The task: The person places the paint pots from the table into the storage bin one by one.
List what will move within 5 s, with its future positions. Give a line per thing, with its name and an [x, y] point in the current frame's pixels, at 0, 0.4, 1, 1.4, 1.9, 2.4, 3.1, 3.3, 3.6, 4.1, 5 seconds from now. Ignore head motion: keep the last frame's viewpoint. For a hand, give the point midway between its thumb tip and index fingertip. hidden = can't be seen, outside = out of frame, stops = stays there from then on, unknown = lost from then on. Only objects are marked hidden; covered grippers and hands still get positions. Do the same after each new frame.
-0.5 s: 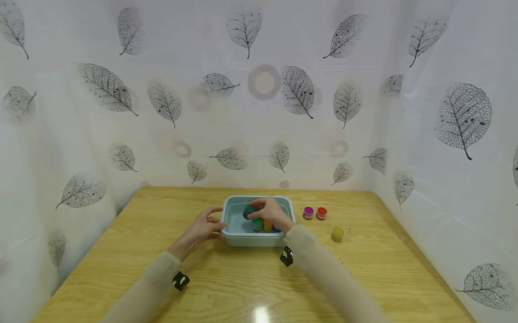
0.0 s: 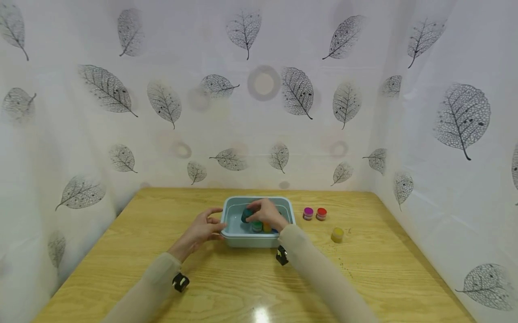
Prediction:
right hand: [246, 216] [245, 217] [244, 217] [246, 215] [246, 215] [251, 210] [262, 210] [266, 210] [274, 210] [292, 209] [318, 222]

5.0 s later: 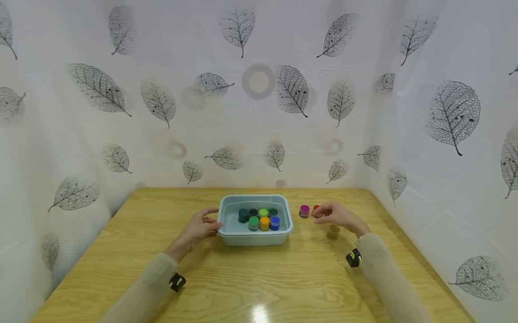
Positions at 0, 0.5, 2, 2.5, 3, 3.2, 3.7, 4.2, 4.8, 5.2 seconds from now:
mustard yellow paint pot: [333, 231] [333, 230] [314, 225] [306, 217] [298, 210] [292, 206] [275, 205] [266, 208] [256, 210] [251, 214]
right hand: [314, 219] [327, 228] [312, 228] [304, 221] [293, 212] [287, 208] [271, 207] [262, 210] [253, 210] [248, 215]

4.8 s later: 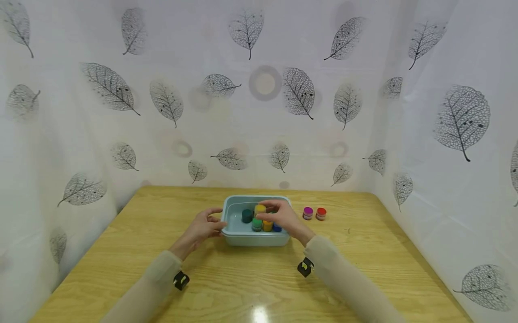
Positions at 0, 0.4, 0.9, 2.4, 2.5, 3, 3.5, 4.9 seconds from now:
mustard yellow paint pot: [260, 211] [255, 214] [249, 216] [247, 223] stops
right hand: [257, 211] [252, 215] [247, 217] [243, 222] [244, 221] [253, 214] [263, 207] [313, 207]

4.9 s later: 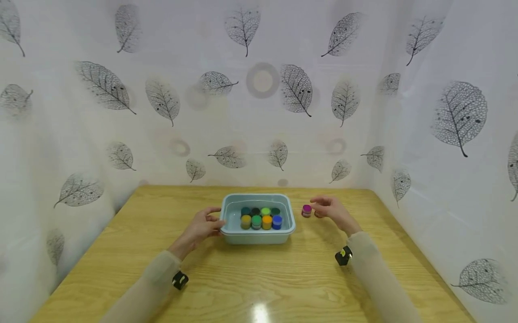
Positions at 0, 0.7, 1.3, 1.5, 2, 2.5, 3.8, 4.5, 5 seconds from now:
red paint pot: hidden [319, 210] [320, 211] [321, 211] [322, 210] [314, 211] [276, 204] [253, 209] [247, 212]
right hand: [311, 204] [318, 208] [318, 210] [319, 210] [318, 211] [310, 212] [272, 206] [248, 211] [243, 213]

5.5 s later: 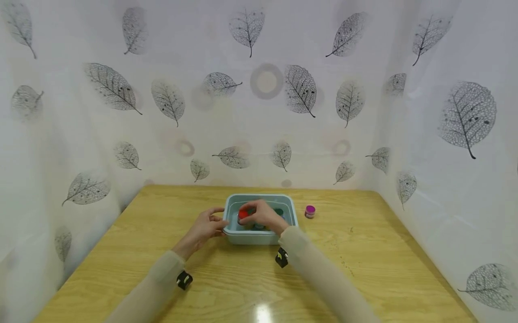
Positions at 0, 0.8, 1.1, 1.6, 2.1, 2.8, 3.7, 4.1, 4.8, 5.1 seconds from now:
right hand: [239, 216] [236, 216] [236, 216] [237, 216] [242, 210] [252, 215] [279, 206] [288, 204] [306, 205] [310, 207]

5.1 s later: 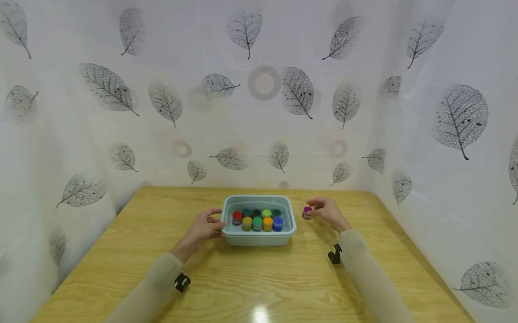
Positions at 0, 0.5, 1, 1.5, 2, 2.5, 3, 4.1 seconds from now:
magenta paint pot: [308, 212] [308, 212] [307, 210] [305, 201] [292, 201] [283, 203] [270, 209] [246, 218]
right hand: [308, 208] [305, 211] [304, 210] [300, 201] [289, 201] [280, 203] [267, 211] [242, 219]

